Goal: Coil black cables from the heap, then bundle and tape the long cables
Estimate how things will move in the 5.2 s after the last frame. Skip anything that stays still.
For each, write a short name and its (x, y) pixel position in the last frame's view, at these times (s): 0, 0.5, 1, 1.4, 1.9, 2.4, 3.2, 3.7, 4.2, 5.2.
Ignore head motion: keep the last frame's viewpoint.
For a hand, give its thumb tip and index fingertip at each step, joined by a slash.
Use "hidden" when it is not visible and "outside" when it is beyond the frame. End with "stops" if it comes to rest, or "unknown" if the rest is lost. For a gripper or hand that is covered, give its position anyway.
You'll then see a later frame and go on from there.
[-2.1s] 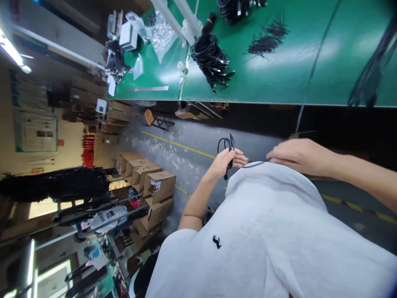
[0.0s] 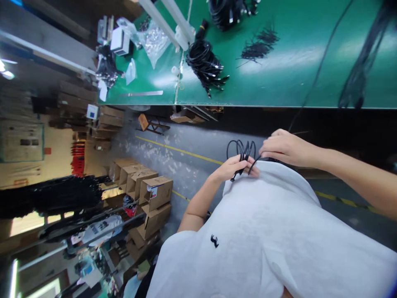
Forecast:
black USB cable: (243, 155) (216, 152) (249, 157) (215, 149) (248, 163) (219, 151) (244, 177) (240, 164) (226, 169) (217, 141)
left hand: (249, 161)/(253, 163) (198, 144)/(205, 143) (255, 170)/(256, 175) (207, 145)/(210, 150) (236, 170)/(238, 176) (215, 145)/(218, 144) (253, 178)/(256, 182) (233, 155)/(230, 167) (218, 168)/(221, 176) (205, 137)/(217, 147)
right hand: (262, 157)/(262, 160) (292, 151)/(294, 155) (259, 163)/(263, 165) (292, 160)/(294, 163) (275, 144)/(278, 147) (290, 156)/(288, 158) (245, 167)/(248, 168) (241, 156)/(236, 149) (224, 158)/(217, 159) (219, 139)/(228, 141)

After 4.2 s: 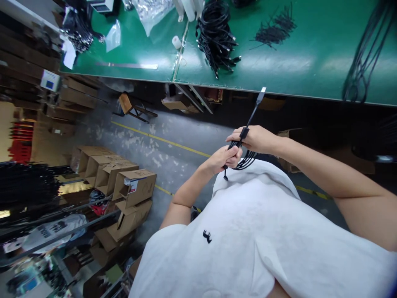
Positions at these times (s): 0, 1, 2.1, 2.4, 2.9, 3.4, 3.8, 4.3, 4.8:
black USB cable: (242, 151) (228, 123) (268, 82) (269, 93) (254, 97) (267, 74) (281, 71) (273, 91) (263, 80)
black twist tie: hidden hidden hidden hidden (283, 44) (305, 72) (279, 111) (273, 98) hidden
left hand: (240, 145)/(237, 158) (219, 113)/(232, 127) (272, 76)/(264, 95) (271, 84)/(271, 100) (259, 98)/(260, 107) (271, 74)/(268, 85) (276, 72)/(279, 84) (277, 83)/(272, 93) (274, 89)/(272, 89)
right hand: (237, 141)/(228, 142) (228, 123)/(237, 126) (276, 82)/(267, 77) (270, 90)/(261, 94) (286, 43)/(287, 46) (303, 68)/(304, 68) (282, 115)/(277, 119) (273, 96)/(272, 103) (275, 87)/(267, 98)

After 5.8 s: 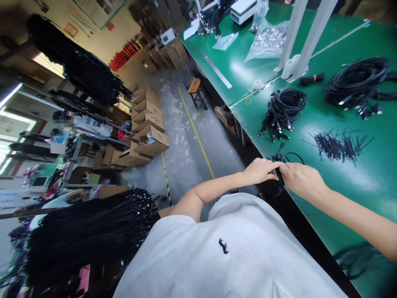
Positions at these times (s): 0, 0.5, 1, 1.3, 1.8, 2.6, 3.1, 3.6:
black USB cable: (281, 171) (284, 180) (292, 166) (278, 183) (289, 182) (309, 115) (287, 102) (297, 101)
left hand: (279, 178)/(284, 168) (277, 177)/(284, 167) (283, 189)/(286, 186) (281, 176)/(279, 176) (289, 174)/(287, 181) (285, 106)/(294, 108) (275, 115)/(276, 107) (275, 147)/(278, 146)
right hand: (284, 171)/(284, 175) (281, 175)/(281, 179) (292, 174)/(291, 176) (283, 175)/(282, 177) (288, 180)/(284, 186) (334, 105)/(321, 115) (297, 137)/(292, 137) (305, 241)/(299, 244)

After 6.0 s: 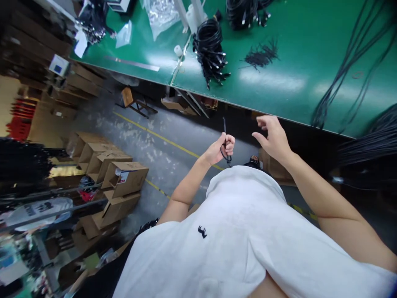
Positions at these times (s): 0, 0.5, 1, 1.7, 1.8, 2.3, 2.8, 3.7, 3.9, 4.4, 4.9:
black USB cable: (226, 149) (168, 153) (240, 146) (181, 146) (201, 138) (235, 148) (217, 148) (191, 147) (222, 141) (245, 141) (253, 127)
left hand: (228, 130)/(233, 143) (158, 141)/(160, 145) (238, 143)/(239, 138) (167, 133)/(170, 131) (197, 134)/(197, 132) (217, 136)/(224, 133) (217, 135)/(217, 138) unknown
right hand: (249, 135)/(249, 123) (284, 147)/(285, 151) (247, 131)/(249, 135) (280, 150)/(283, 150) (255, 165)/(258, 166) (294, 127)/(295, 128) (248, 164)/(252, 166) (291, 147)/(297, 146) (245, 159)/(249, 160) (254, 137)/(256, 139) (251, 126)/(241, 120)

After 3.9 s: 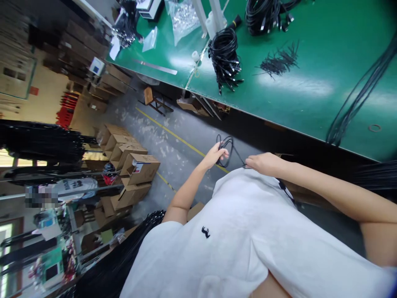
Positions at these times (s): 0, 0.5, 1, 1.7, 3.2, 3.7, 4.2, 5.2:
black USB cable: (225, 150) (248, 152) (252, 143) (214, 116) (187, 69) (184, 64) stops
left hand: (227, 150)/(226, 143) (245, 155)/(249, 153) (245, 141)/(245, 147) (189, 110)/(189, 114) (179, 82)/(180, 80) (183, 96)/(184, 94) (220, 135)/(223, 135) (235, 160)/(231, 163)
right hand: (247, 169)/(252, 170) (260, 147)/(262, 150) (255, 138)/(247, 130) (237, 117)/(231, 124) (222, 122)/(225, 127) (228, 131)/(229, 134) (301, 158)/(303, 162) unknown

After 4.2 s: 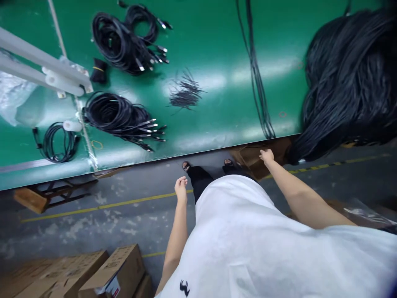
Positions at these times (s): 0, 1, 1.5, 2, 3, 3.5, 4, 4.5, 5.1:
black USB cable: hidden (267, 165) (218, 208) (229, 222) (216, 235) (211, 221) (232, 227) (200, 236) (248, 231)
left hand: (185, 179)/(187, 177) (219, 194)/(220, 200) (211, 215)/(214, 213) (218, 226)/(220, 218) (203, 228)/(209, 222) (192, 246)/(203, 249) (241, 226)/(242, 222) (176, 274)/(173, 270) (254, 245)/(253, 232)

